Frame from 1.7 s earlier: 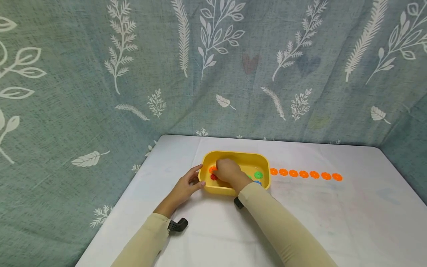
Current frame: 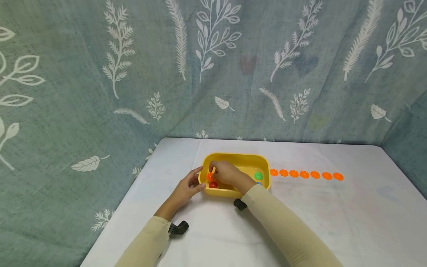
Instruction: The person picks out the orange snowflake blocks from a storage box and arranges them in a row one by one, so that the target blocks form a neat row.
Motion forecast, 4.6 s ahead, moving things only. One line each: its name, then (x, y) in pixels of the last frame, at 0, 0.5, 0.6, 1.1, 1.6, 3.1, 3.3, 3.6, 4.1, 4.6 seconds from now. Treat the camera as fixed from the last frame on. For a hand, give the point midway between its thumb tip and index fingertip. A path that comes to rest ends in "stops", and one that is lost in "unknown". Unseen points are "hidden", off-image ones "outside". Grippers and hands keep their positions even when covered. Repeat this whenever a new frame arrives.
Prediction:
orange snowflake block: (210, 177) (223, 171) (226, 169) (253, 161) (269, 165) (336, 166) (346, 172) (349, 177) (352, 177) hidden
right hand: (204, 174) (216, 169) (219, 167) (245, 159) (262, 162) (330, 163) (341, 170) (344, 175) (349, 176) unknown

